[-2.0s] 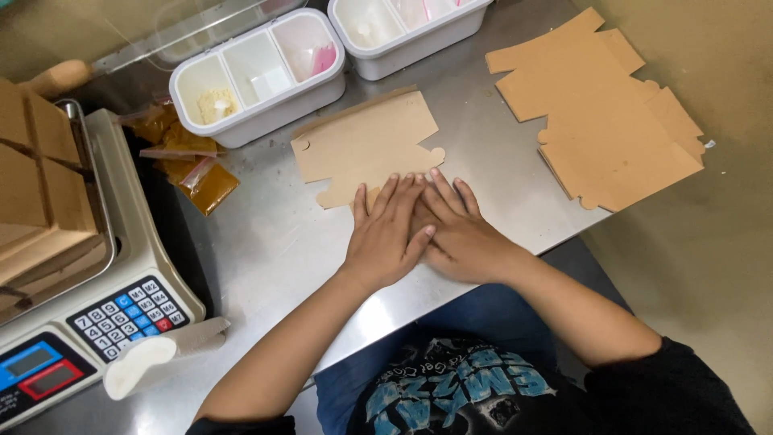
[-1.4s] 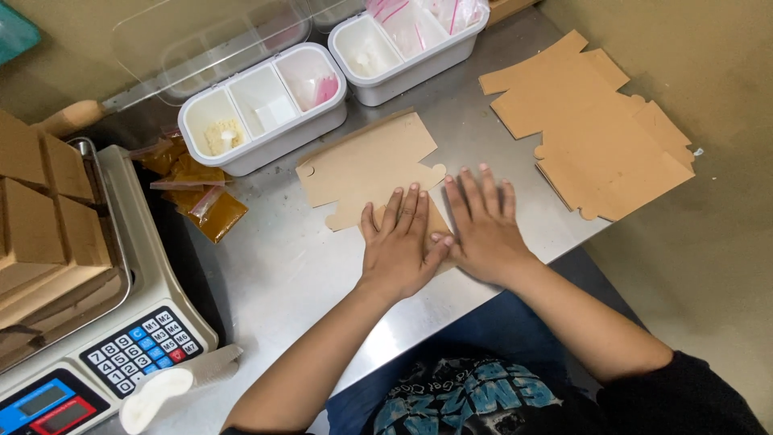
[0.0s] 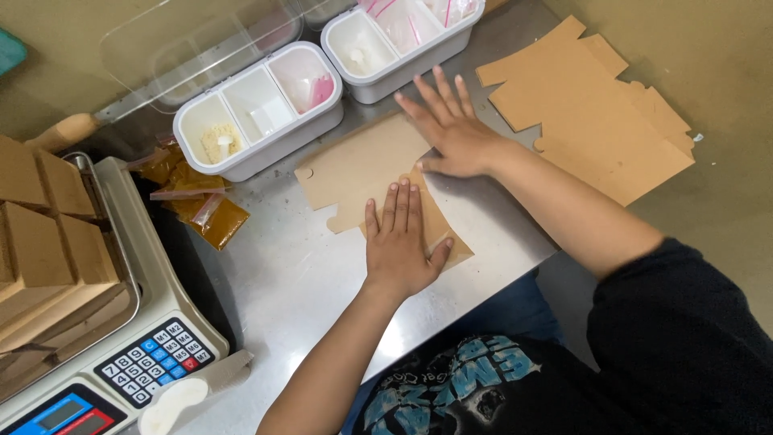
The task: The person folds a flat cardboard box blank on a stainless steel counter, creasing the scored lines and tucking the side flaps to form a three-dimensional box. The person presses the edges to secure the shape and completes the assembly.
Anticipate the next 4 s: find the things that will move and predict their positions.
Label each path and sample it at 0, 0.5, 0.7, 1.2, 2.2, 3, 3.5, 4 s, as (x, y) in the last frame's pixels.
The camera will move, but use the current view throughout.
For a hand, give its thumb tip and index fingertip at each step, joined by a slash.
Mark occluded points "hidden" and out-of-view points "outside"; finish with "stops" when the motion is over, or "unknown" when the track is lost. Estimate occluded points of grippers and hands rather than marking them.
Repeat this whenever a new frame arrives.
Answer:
right hand: (418, 165)/(397, 95) (440, 231)/(414, 154) (414, 173)/(398, 95) (451, 242)/(425, 179) (424, 187)/(402, 157) (456, 226)/(431, 195) (429, 187)/(401, 154) (436, 212)/(411, 182)

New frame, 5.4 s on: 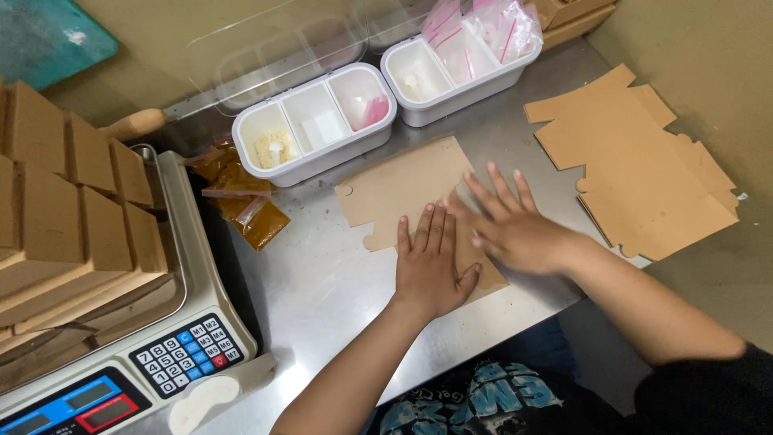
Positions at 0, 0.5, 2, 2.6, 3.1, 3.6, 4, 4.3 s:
left hand: (479, 267)/(451, 218) (477, 266)/(451, 216) (413, 287)/(403, 246) (398, 279)/(358, 245) (418, 273)/(403, 229) (444, 320)/(421, 284) (425, 270)/(389, 238) (463, 348)/(430, 306)
right hand: (476, 237)/(446, 204) (454, 197)/(430, 167) (463, 249)/(457, 197) (420, 292)/(406, 238) (422, 291)/(404, 232) (424, 284)/(403, 229) stops

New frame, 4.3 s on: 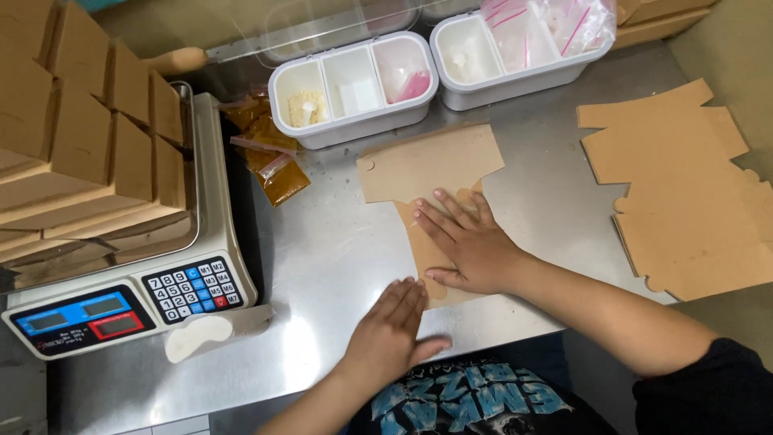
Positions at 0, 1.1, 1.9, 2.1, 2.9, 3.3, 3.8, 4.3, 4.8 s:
left hand: (450, 342)/(426, 294) (421, 235)/(399, 205) (427, 234)/(399, 208) (443, 317)/(428, 283) (431, 331)/(425, 307) (413, 237)/(401, 213) (427, 307)/(423, 273) (434, 316)/(416, 315) (412, 296)/(410, 271)
right hand: (427, 274)/(417, 217) (426, 275)/(420, 219) (426, 274)/(421, 219) (427, 273)/(418, 217) (429, 274)/(420, 217) (427, 274)/(421, 219) (427, 271)/(419, 213) (428, 267)/(420, 213) (426, 290)/(422, 219)

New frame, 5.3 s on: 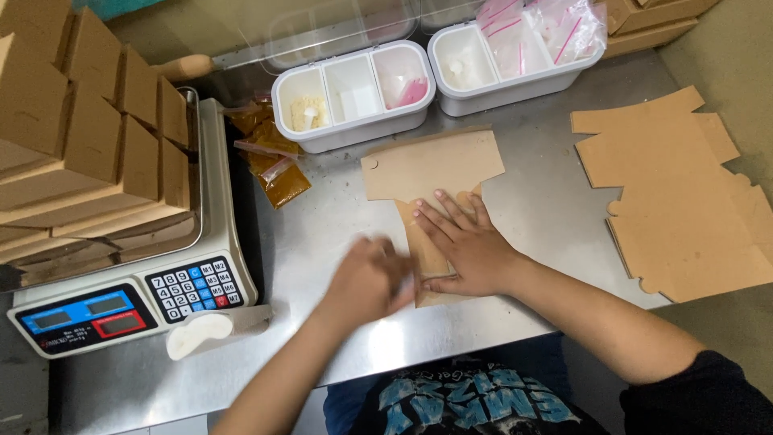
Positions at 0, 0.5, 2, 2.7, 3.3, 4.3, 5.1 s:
left hand: (417, 283)/(399, 286) (405, 234)/(392, 214) (409, 272)/(410, 227) (440, 324)/(454, 264) (376, 275)/(370, 233) (361, 272)/(354, 262) (375, 242)/(371, 249)
right hand: (423, 288)/(416, 217) (422, 289)/(414, 218) (515, 247)/(492, 204) (500, 259)/(465, 244) (426, 245)/(427, 242) (393, 230)/(395, 235) (396, 226)/(392, 230)

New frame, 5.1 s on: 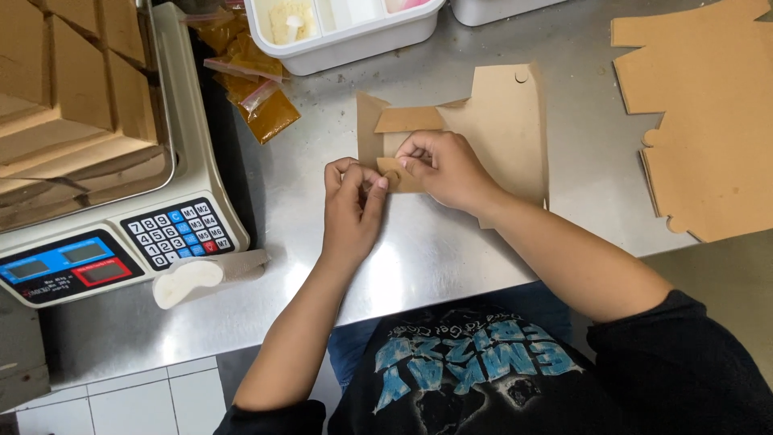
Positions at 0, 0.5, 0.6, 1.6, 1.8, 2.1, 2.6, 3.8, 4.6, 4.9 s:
brown cardboard box blank: (457, 143) (456, 143) (457, 143) (461, 140) (461, 140) (462, 140) (439, 172) (425, 144) (421, 133) (420, 132)
left hand: (380, 179)/(376, 188) (384, 181)/(379, 188) (385, 181)/(378, 188) (386, 183)/(369, 162) (384, 185)/(368, 166) (385, 183)/(366, 167) (312, 181)/(308, 154) (461, 169)/(446, 174) (480, 140)/(477, 147) (485, 141)/(482, 148)
right hand: (404, 161)/(400, 165) (400, 162)/(397, 166) (399, 162)/(395, 168) (398, 167)/(395, 173) (397, 170)/(396, 176) (400, 173)/(403, 185) (395, 246)/(403, 252) (595, 94)/(584, 42) (514, 144)/(510, 147) (511, 145)/(510, 152)

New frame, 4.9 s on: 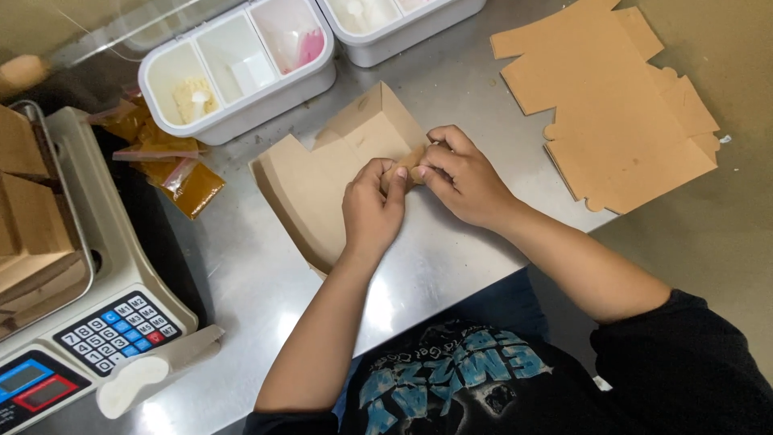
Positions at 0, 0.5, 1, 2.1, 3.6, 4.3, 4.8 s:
brown cardboard box blank: (338, 175) (337, 173) (336, 174) (337, 174) (368, 211) (360, 212) (350, 211)
left hand: (400, 170)/(400, 177) (401, 172)/(403, 178) (399, 172)/(401, 178) (411, 178)/(408, 174) (326, 254)/(316, 228) (284, 208)/(293, 189) (344, 295)/(341, 284)
right hand: (425, 168)/(427, 175) (426, 165)/(432, 173) (431, 165)/(439, 140) (430, 166)/(435, 148) (411, 221)/(398, 218) (375, 262)/(382, 267) (370, 269)/(375, 273)

